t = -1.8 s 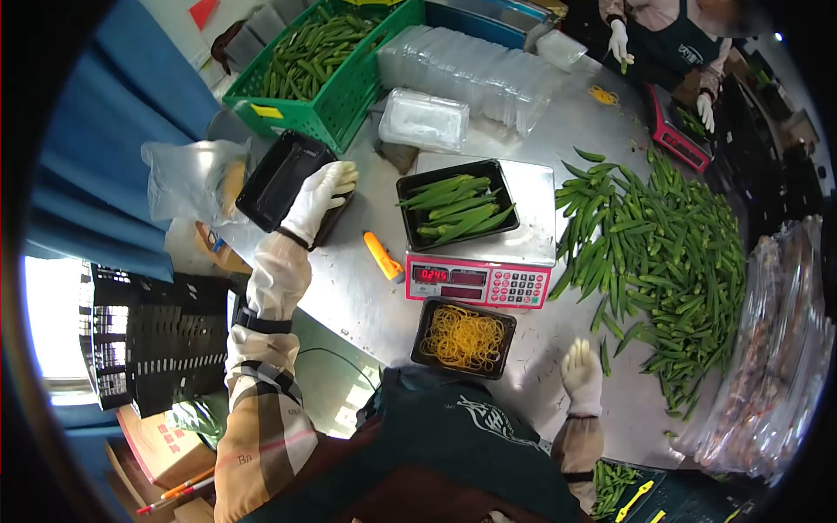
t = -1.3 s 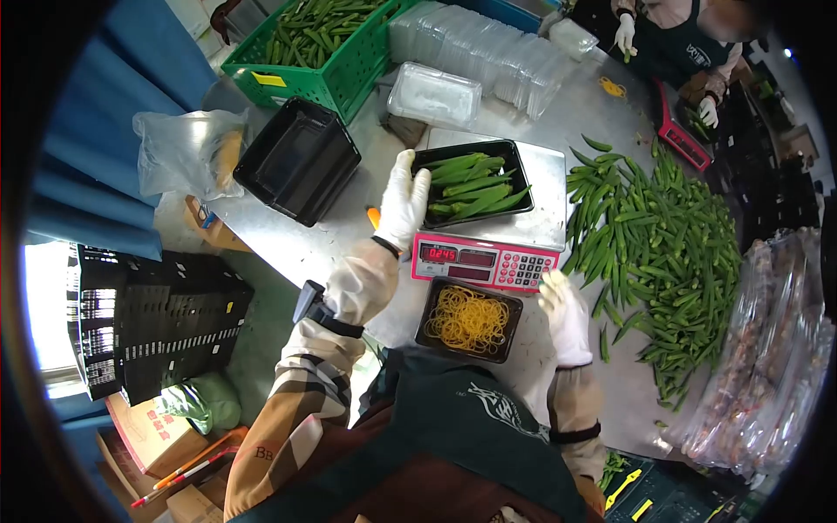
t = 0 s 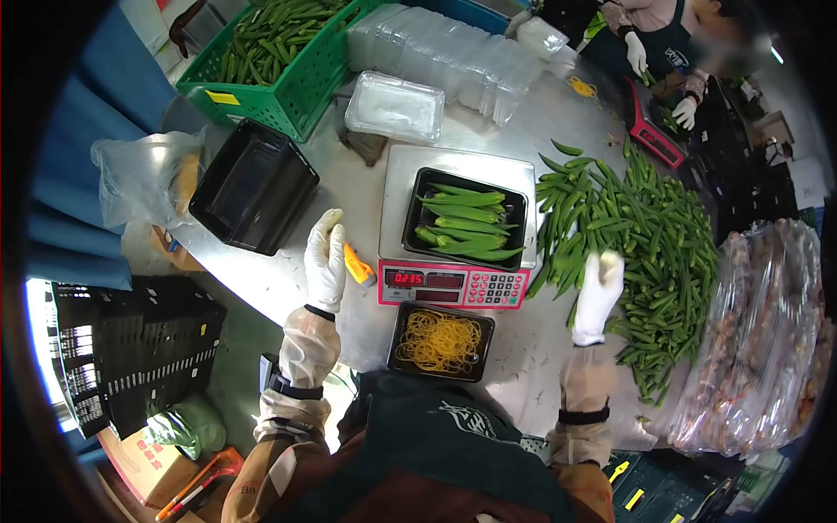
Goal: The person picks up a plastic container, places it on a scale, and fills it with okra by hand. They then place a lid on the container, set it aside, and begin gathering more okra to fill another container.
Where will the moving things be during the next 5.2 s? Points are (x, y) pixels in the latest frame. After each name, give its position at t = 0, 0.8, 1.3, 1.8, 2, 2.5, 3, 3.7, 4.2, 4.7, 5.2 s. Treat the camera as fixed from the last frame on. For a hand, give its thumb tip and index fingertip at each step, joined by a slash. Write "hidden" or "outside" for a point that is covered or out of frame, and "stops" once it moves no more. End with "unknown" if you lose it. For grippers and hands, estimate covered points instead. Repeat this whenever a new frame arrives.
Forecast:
black plastic tray: (466, 220) (466, 220) (466, 220) (466, 220) (466, 220) (466, 220) (466, 220) (466, 220) (466, 220) (457, 207) (445, 211)
bunch of okra: (466, 222) (466, 222) (466, 222) (466, 222) (466, 222) (466, 222) (466, 222) (466, 222) (466, 222) (472, 200) (459, 202)
clear plastic lid: (395, 107) (395, 107) (395, 107) (398, 107) (399, 108) (401, 110) (371, 93) (500, 299) (474, 224) (459, 206) (447, 209)
left hand: (342, 231)/(339, 214) (255, 195)/(248, 174) (326, 163)/(327, 148) (386, 129)/(383, 128) (384, 124)/(381, 123) (385, 129)/(385, 128) (364, 108)/(366, 105) (508, 253)/(519, 256) (445, 215)/(436, 166) (408, 182)/(413, 152) (402, 173)/(405, 151)
right hand: (594, 257)/(599, 257) (528, 357)/(534, 358) (528, 356)/(534, 358) (528, 356)/(535, 358) (528, 356)/(536, 358) (528, 355)/(536, 357) (538, 352)/(545, 353) (573, 291)/(594, 253) (527, 223)/(532, 212) (508, 196)/(527, 177) (493, 202)/(515, 182)

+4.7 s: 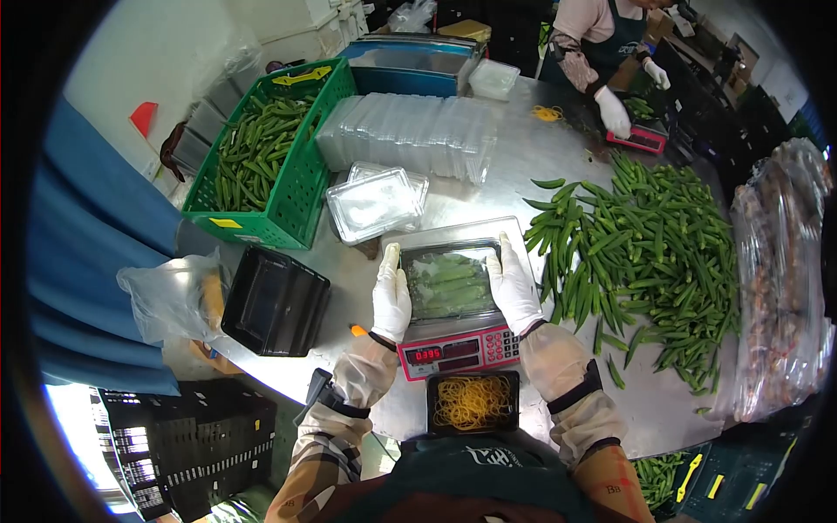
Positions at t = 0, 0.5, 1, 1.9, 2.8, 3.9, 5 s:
black plastic tray: (451, 281) (442, 287) (444, 286) (467, 315) (396, 365) (444, 378) (469, 383)
bunch of okra: (451, 281) (442, 287) (444, 286) (469, 317) (389, 368) hidden (462, 379)
clear plastic lid: (451, 281) (442, 287) (444, 286) (468, 313) (396, 365) (443, 376) (468, 382)
left hand: (400, 274)/(396, 247) (393, 267)/(391, 246) (388, 269)/(386, 250) (423, 383)/(420, 349) (377, 414)/(395, 387) (413, 417)/(429, 393) (437, 424)/(458, 404)
right hand: (493, 259)/(506, 234) (482, 268)/(498, 243) (484, 272)/(502, 244) (538, 330)/(534, 324) (480, 410)/(488, 400) (494, 412)/(492, 403) (506, 420)/(499, 411)

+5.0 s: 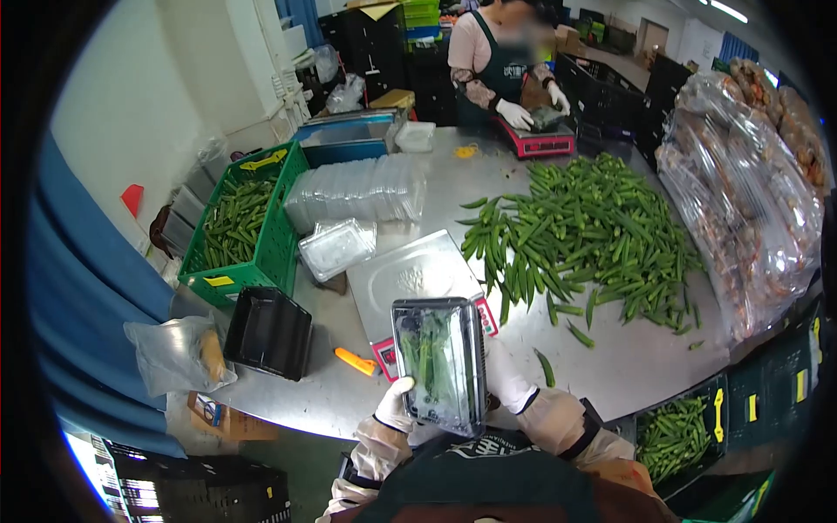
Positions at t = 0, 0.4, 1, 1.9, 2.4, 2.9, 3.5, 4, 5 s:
black plastic tray: (439, 365) (442, 393) (478, 400) (481, 270) (481, 164) (481, 164) (481, 164) (481, 164) hidden
bunch of okra: (432, 362) (435, 390) (475, 398) (481, 270) (480, 162) (480, 162) (480, 162) (480, 162) hidden
clear plastic lid: (438, 365) (440, 393) (478, 400) (481, 270) (480, 162) (480, 162) (480, 162) (480, 162) hidden
yellow rubber band: hidden (503, 335) (480, 390) (498, 253) hidden hidden hidden hidden hidden
black plastic tray: (268, 332) (268, 332) (268, 332) (268, 332) (268, 332) (271, 331) (364, 270) (400, 284) (400, 284)
okra pod: (545, 367) (545, 367) (545, 367) (545, 367) (545, 367) (545, 367) (545, 363) (563, 347) hidden
left hand: (408, 380)/(424, 365) (405, 387)/(432, 373) (449, 382)/(450, 360) (477, 254)/(477, 261) (454, 219)/(438, 215) (269, 328)/(265, 332) (371, 297)/(368, 292) (482, 293)/(479, 270) (580, 290)/(580, 281)
right hand: (461, 357)/(452, 350) (513, 310)/(508, 317) (554, 435)/(540, 420) (588, 335)/(580, 332) (575, 331)/(569, 328) (552, 336)/(545, 329) (556, 374)/(558, 370) (569, 352)/(571, 343) (609, 289)/(610, 276)

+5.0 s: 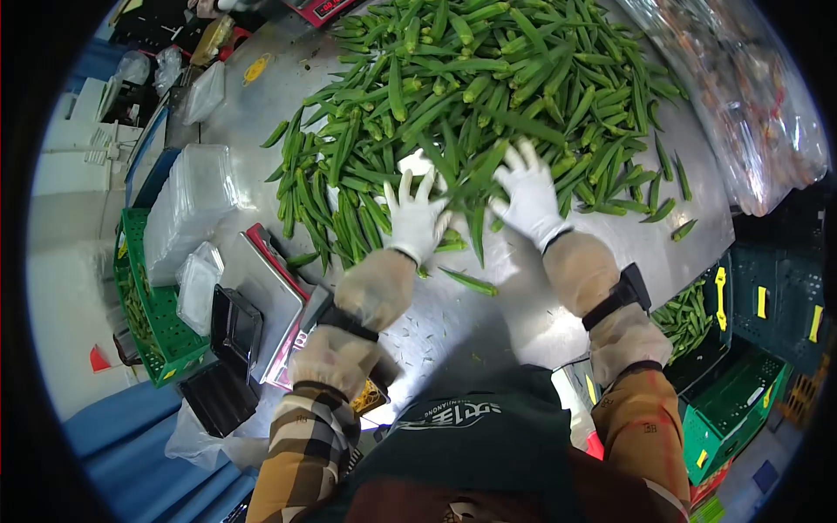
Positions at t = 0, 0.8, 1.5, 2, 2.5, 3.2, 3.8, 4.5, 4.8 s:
okra pod: hidden hidden (460, 341) (460, 341) (434, 358) (461, 365) (551, 310) hidden hidden
bunch of okra: hidden hidden (435, 363) (433, 364) (383, 380) (415, 365) (359, 326) (387, 311) (384, 345)
left hand: (446, 216)/(447, 196) (439, 350)/(431, 320) (400, 367)/(376, 347) (415, 359)/(398, 340) (401, 384)/(396, 359) (442, 365)/(444, 351) (378, 313)/(378, 310) (398, 314)/(392, 304) (389, 339)/(391, 322)
right hand: (498, 200)/(497, 173) (567, 316)/(568, 274) (527, 345)/(526, 331) (517, 364)/(515, 355) (452, 378)/(451, 364) (472, 375)/(473, 365) (558, 323)/(563, 320) (661, 362)/(668, 355) (603, 328)/(603, 312)

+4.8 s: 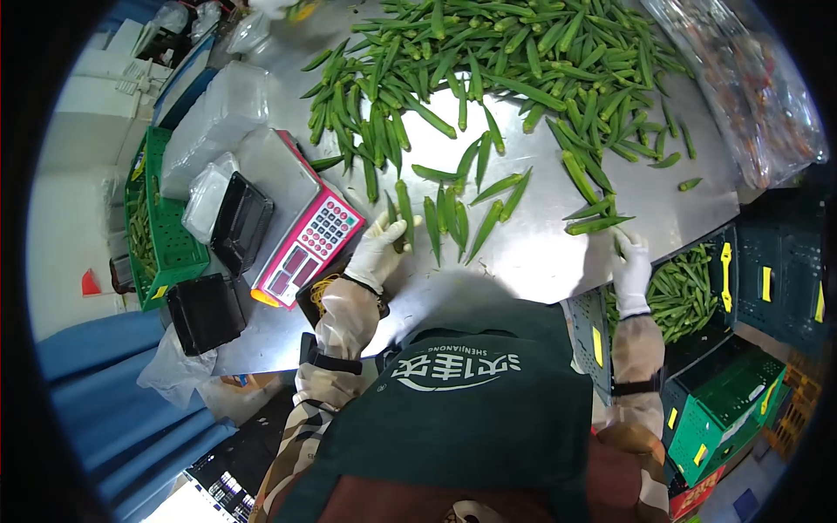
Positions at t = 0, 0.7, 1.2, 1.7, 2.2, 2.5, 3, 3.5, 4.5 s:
bunch of okra: (399, 216) (402, 214) (421, 221) (425, 223) (422, 222) (427, 219) (393, 178) (408, 170) (459, 208)
handful of okra: (595, 218) (597, 210) (612, 225) (621, 227) (617, 226) (681, 251) (615, 203) (643, 200) (515, 185)
left hand: (403, 222)/(406, 209) (421, 218)/(416, 214) (430, 235)/(425, 228) (430, 237)/(425, 229) (429, 236)/(424, 227) (432, 236)/(422, 223) (406, 193)/(397, 178) (418, 183)/(405, 170) (465, 224)/(448, 210)
right hand: (616, 250)/(615, 231) (601, 222)/(607, 213) (614, 218)/(602, 211) (617, 213)/(612, 208) (618, 243)/(628, 227) (669, 255)/(676, 247) (618, 221)/(625, 208) (630, 208)/(640, 196) (521, 195)/(526, 172)

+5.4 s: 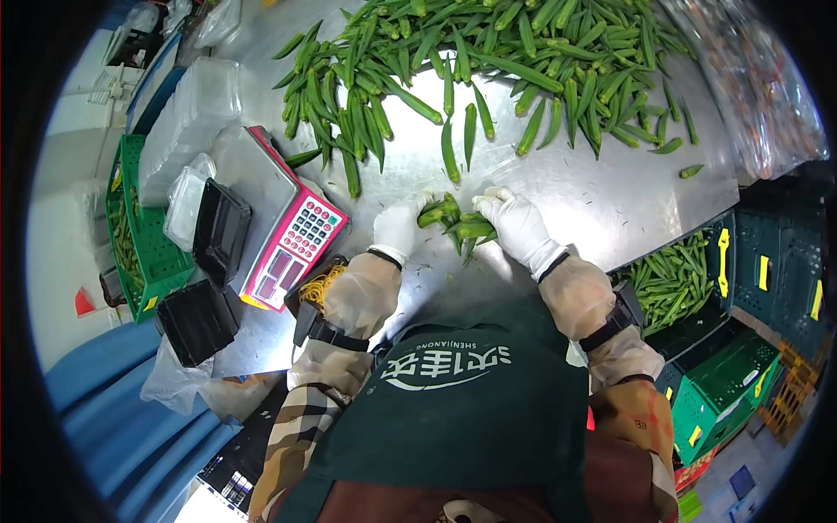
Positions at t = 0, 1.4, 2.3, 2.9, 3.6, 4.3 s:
bunch of okra: (442, 213) (448, 134) (476, 154) (469, 235) (354, 264) (202, 255)
handful of okra: (473, 229) (552, 107) (563, 164) (502, 231) (379, 259) (206, 252)
left hand: (428, 218)/(428, 197) (451, 152)/(432, 129) (492, 170)/(487, 153) (392, 200)/(457, 199) (274, 249)/(326, 228) (177, 217)/(202, 214)
right hand: (492, 216)/(484, 208) (547, 125)/(575, 104) (557, 175)/(550, 155) (517, 219)/(494, 211) (384, 262)/(381, 233) (180, 231)/(206, 234)

